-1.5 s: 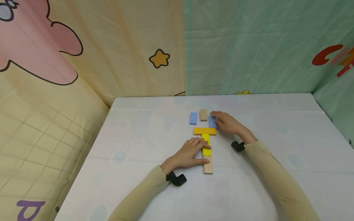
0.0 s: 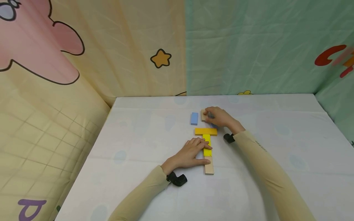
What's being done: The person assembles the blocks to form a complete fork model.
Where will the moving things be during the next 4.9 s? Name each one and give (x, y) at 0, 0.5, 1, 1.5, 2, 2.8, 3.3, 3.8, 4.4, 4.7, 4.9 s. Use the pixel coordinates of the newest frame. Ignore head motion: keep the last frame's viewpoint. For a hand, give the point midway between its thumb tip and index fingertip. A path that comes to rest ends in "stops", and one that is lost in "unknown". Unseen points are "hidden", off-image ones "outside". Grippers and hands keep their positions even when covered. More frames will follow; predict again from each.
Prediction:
right hand: (204, 118) (204, 119) (204, 117) (204, 118) (204, 120) (204, 121) (204, 121) (205, 117) (207, 126) (206, 131) (206, 133)

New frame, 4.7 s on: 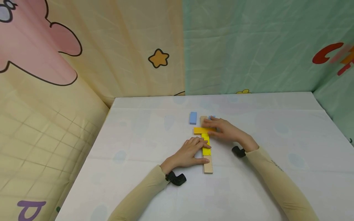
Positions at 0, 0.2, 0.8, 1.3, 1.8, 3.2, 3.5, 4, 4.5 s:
left hand: (209, 156) (209, 155) (209, 155) (209, 156) (209, 156) (192, 114) (193, 116) (193, 118) (194, 119)

